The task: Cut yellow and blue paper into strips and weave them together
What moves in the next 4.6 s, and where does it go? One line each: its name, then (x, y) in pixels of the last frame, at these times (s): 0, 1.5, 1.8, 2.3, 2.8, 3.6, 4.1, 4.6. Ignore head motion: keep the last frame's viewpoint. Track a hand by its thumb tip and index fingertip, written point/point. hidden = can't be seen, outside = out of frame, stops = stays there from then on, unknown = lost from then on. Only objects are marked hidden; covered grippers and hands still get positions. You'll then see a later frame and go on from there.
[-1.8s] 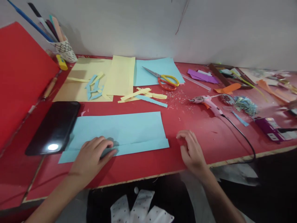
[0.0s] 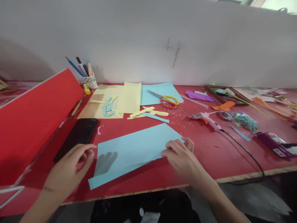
light blue paper sheet: (132, 152) (147, 160) (147, 160) (145, 159) (145, 158) (147, 159) (147, 161) (141, 157)
left hand: (95, 152)/(95, 150) (161, 115)/(157, 123) (162, 115)/(158, 124) (160, 114)/(155, 122) (160, 114)/(155, 122) (157, 114)/(150, 120) (159, 116)/(150, 121) (152, 109)/(145, 116)
right hand: (172, 152)/(164, 158) (159, 115)/(163, 123) (159, 117)/(161, 125) (157, 117)/(159, 125) (157, 117)/(158, 125) (157, 116)/(156, 124) (158, 120)/(160, 126) (155, 120)/(160, 128)

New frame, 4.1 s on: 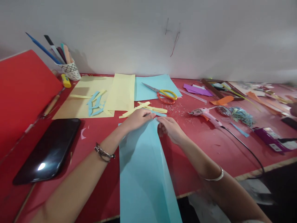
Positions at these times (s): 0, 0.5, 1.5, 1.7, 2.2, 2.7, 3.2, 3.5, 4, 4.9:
light blue paper sheet: (145, 170) (138, 166) (142, 170) (141, 168) (137, 163) (138, 167) (132, 158) (139, 168) (136, 162) (135, 162)
long light blue paper strip: hidden hidden (160, 153) (160, 156) (159, 154) (158, 154) (153, 154) (158, 155) (157, 155) (156, 152)
left hand: (157, 114)/(147, 121) (149, 106)/(141, 115) (154, 116)/(149, 123) (152, 112)/(147, 119) (144, 103)/(137, 111) (149, 109)/(146, 113) (140, 98)/(134, 107) (149, 111)/(146, 114) (143, 101)/(138, 110) (142, 103)/(137, 110)
right hand: (156, 118)/(159, 126) (153, 119)/(158, 129) (154, 123)/(154, 129) (152, 122)/(154, 131) (150, 122)/(153, 134) (149, 124)/(151, 135) (151, 122)/(150, 135) (150, 122)/(156, 134) (149, 126)/(154, 136) (148, 127)/(151, 137)

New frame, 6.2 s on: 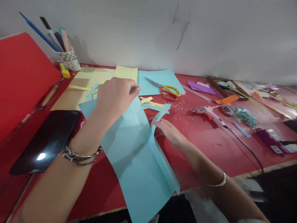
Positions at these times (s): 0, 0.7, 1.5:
light blue paper sheet: (132, 152) (124, 140) (125, 144)
left hand: (137, 87)/(131, 94) (124, 75)/(119, 80) (132, 77)/(123, 81)
right hand: (152, 122)/(147, 124) (149, 131)/(152, 139) (150, 132)/(148, 137)

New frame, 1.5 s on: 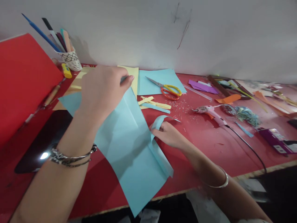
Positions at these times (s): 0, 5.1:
light blue paper sheet: (126, 144) (123, 71)
long light blue paper strip: (154, 131) (171, 116)
left hand: (132, 77)/(124, 80) (103, 88)/(102, 72)
right hand: (151, 132)/(149, 136) (162, 124)/(164, 130)

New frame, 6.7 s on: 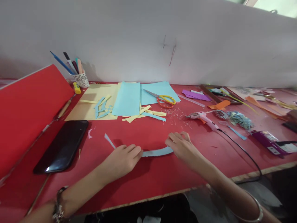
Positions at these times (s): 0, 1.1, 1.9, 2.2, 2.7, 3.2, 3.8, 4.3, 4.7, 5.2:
long light blue paper strip: (149, 153) (143, 155) (140, 154) (137, 154) (137, 155) (136, 155) (136, 154) (142, 153) (138, 154) (138, 155)
left hand: (136, 152)/(140, 153) (136, 158)/(136, 155) (129, 156)/(125, 159) (125, 153)/(118, 158) (118, 155)/(110, 164) (116, 156)/(105, 164) (108, 163)/(119, 155) (148, 181)/(143, 158) (150, 183)/(143, 157) (143, 183)/(137, 156)
right hand: (175, 147)/(169, 149) (152, 155)/(149, 157) (148, 150)/(150, 155) (146, 150)/(150, 154) (146, 151)/(151, 156) (145, 151)/(151, 155) (146, 150)/(151, 155) (150, 149)/(154, 154) (161, 146)/(165, 151) (168, 146)/(172, 149)

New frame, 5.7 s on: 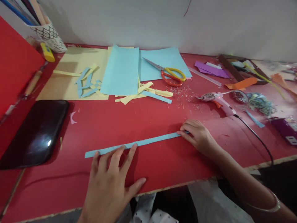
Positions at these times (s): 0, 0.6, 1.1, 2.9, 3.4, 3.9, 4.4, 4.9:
long light blue paper strip: (138, 143) (139, 143) (139, 143) (136, 145) (135, 143) (133, 147) (129, 147) (128, 147)
left hand: (138, 172)/(134, 146) (138, 173)/(133, 146) (135, 175)/(130, 148) (98, 188)/(85, 156) (116, 150)/(121, 143) (123, 150)/(124, 153) (160, 145)/(157, 144) (160, 142)/(156, 145)
right hand: (178, 130)/(182, 136) (177, 129)/(182, 135) (153, 161)/(150, 140) (183, 151)/(180, 131) (159, 139)/(156, 140) (178, 144)/(177, 146) (181, 143)/(179, 146) (180, 139)/(181, 145)

